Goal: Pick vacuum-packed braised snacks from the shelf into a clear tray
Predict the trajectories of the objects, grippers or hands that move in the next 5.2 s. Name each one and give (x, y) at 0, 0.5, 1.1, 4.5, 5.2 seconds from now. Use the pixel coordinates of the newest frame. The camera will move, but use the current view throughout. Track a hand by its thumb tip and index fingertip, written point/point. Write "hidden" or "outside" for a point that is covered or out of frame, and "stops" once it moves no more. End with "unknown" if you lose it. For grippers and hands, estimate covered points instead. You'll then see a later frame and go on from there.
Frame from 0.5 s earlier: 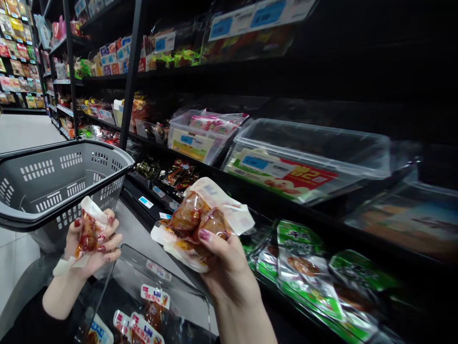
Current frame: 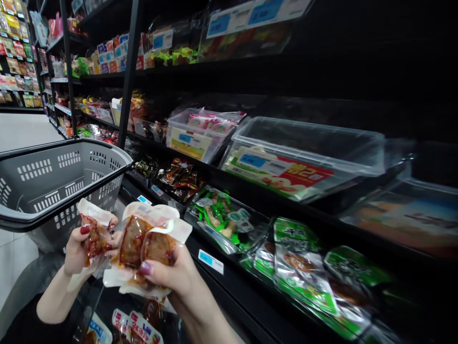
bunch of vacuum-packed braised snacks: (147, 248) (138, 256) (181, 232) (173, 210) (177, 225)
small red-label braised snack packet: (93, 239) (102, 238) (111, 236) (105, 175) hidden
right hand: (139, 263)/(133, 228) (123, 283)/(118, 241) (182, 236)/(169, 211) (173, 207)/(170, 203) (207, 211)/(158, 206)

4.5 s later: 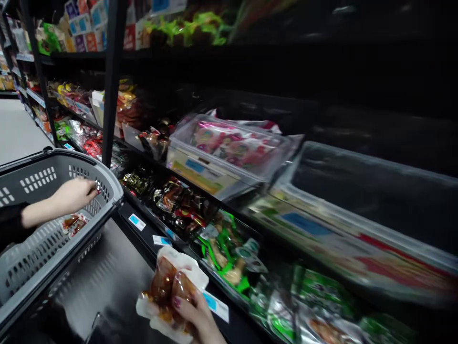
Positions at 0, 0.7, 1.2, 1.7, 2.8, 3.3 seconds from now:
bunch of vacuum-packed braised snacks: (172, 291) outside outside outside (182, 323) (185, 329)
left hand: (100, 193)/(94, 194) outside outside outside unknown
right hand: (173, 293)/(167, 271) outside/(149, 329) outside outside/(169, 305) (195, 331)/(171, 276) (198, 330)/(174, 280)

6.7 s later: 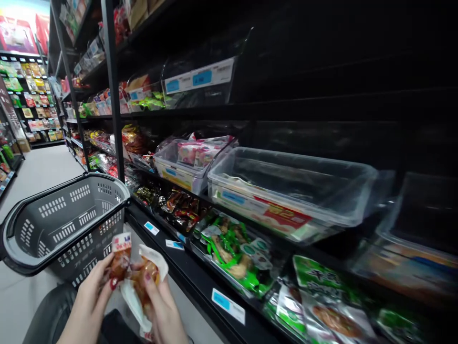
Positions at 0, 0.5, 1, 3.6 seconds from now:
bunch of vacuum-packed braised snacks: (145, 285) (170, 279) (162, 279) (157, 271)
red-label braised snack packet: (119, 265) (98, 266) (104, 285) hidden
left hand: (110, 276)/(114, 253) (88, 270)/(95, 250) (97, 276)/(112, 260) (139, 319)/(147, 270)
right hand: (148, 271)/(140, 257) (177, 259)/(166, 254) (163, 263)/(155, 260) unknown

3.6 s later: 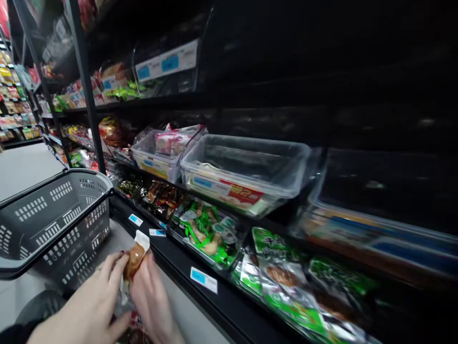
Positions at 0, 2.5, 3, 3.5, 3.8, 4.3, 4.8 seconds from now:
blue-label braised snack packet: hidden hidden hidden hidden (112, 283) (108, 278) (104, 292)

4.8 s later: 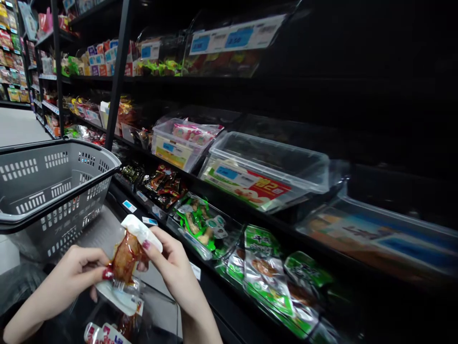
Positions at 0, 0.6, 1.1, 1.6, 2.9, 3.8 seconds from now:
blue-label braised snack packet: (127, 260) (122, 305) (98, 267) (89, 258) (94, 275) (92, 274)
red-label braised snack packet: hidden hidden hidden hidden (116, 311) (112, 302)
left hand: (113, 267)/(107, 281) (112, 316)/(134, 282) (110, 275)/(114, 247) (94, 259)/(91, 204) (83, 295)/(114, 300) (110, 327)/(123, 290)
right hand: (144, 239)/(137, 245) (134, 260)/(136, 262) (145, 248)/(141, 246) (112, 341)/(102, 332) (143, 244)/(140, 250) (119, 253)/(116, 262)

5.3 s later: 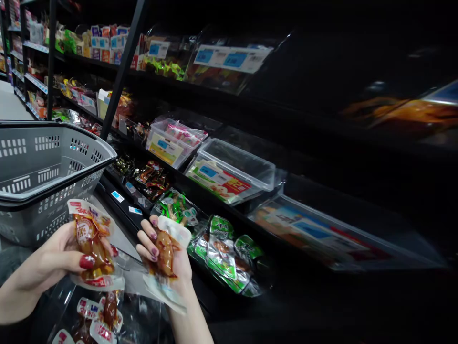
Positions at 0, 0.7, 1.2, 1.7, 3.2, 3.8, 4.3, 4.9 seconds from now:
blue-label braised snack packet: (165, 256) (183, 266) (157, 253) (142, 262) (153, 256) (134, 234) (132, 231) (130, 228)
red-label braised snack packet: (93, 247) (89, 257) (111, 274) (105, 270) (101, 255) (107, 260) (110, 240) (109, 267)
left hand: (96, 258)/(101, 233) (97, 246)/(102, 242) (127, 289)/(127, 265) (112, 296)/(117, 273) (107, 249)/(118, 235) (122, 275)/(124, 250) (122, 241)/(123, 223) (121, 248)/(131, 245)
right hand: (163, 222)/(157, 225) (185, 218)/(165, 228) (173, 232)/(149, 227) (139, 222)/(140, 235) (159, 232)/(157, 232) (122, 228)/(117, 228) (123, 218)/(126, 231) (147, 205)/(145, 214)

